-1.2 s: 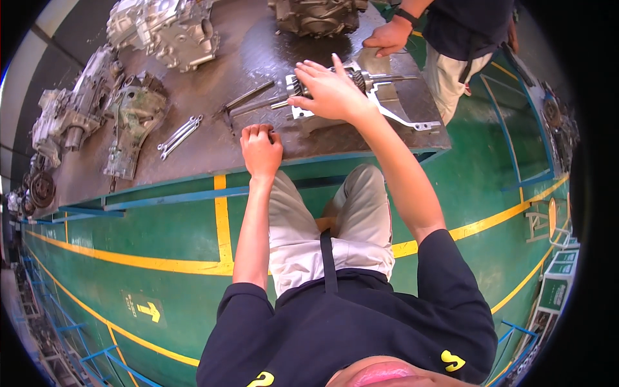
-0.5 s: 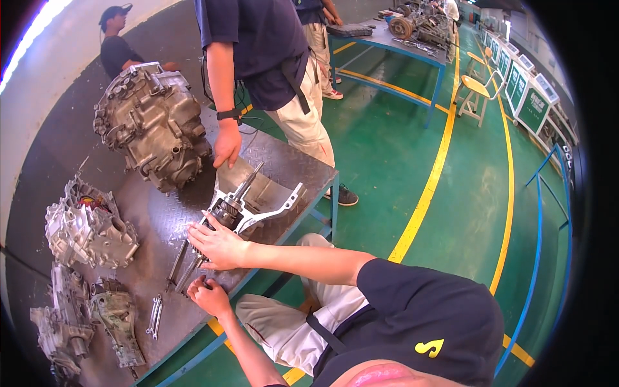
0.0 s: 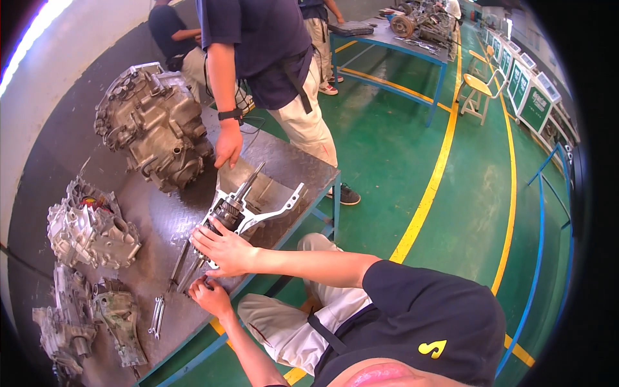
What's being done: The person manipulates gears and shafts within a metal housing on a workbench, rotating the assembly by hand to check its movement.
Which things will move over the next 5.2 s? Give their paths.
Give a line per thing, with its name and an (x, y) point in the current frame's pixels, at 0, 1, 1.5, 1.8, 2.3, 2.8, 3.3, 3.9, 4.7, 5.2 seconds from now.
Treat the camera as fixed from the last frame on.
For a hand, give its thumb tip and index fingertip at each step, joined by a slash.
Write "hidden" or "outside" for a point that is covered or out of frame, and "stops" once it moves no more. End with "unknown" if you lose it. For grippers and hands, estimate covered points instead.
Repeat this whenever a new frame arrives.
left hand: (208, 282)/(203, 278) (202, 267)/(198, 269) (196, 264)/(191, 264) (210, 271)/(184, 263) (196, 274)/(186, 273) (191, 269)/(184, 273) (190, 272)/(183, 274) (201, 273)/(185, 267) (209, 290)/(186, 284) (199, 298)/(184, 294)
right hand: (208, 272)/(193, 237) (214, 262)/(196, 231) (223, 232)/(207, 213) (257, 174)/(248, 167) (249, 188)/(247, 183) (239, 181)/(250, 185) (238, 185)/(245, 185) (254, 193)/(249, 167) (270, 207)/(262, 182) (273, 223)/(273, 205)

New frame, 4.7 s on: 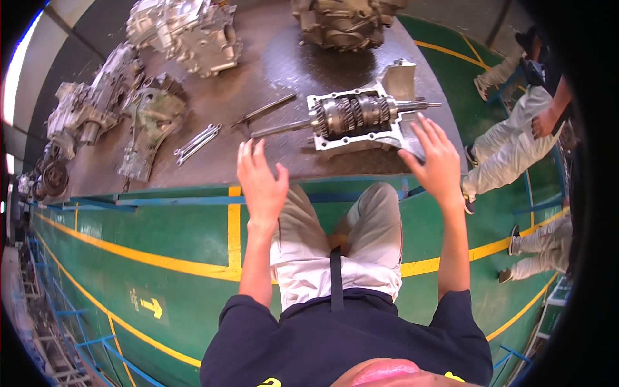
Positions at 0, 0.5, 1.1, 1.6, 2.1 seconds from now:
left hand: (275, 165)/(259, 142) (253, 162)/(241, 148) (232, 138)/(226, 132) (238, 138)/(230, 118) (243, 119)/(240, 116)
right hand: (405, 146)/(417, 119) (387, 158)/(399, 144) (379, 154)/(390, 144) (379, 154)/(389, 143) (400, 152)/(408, 145)

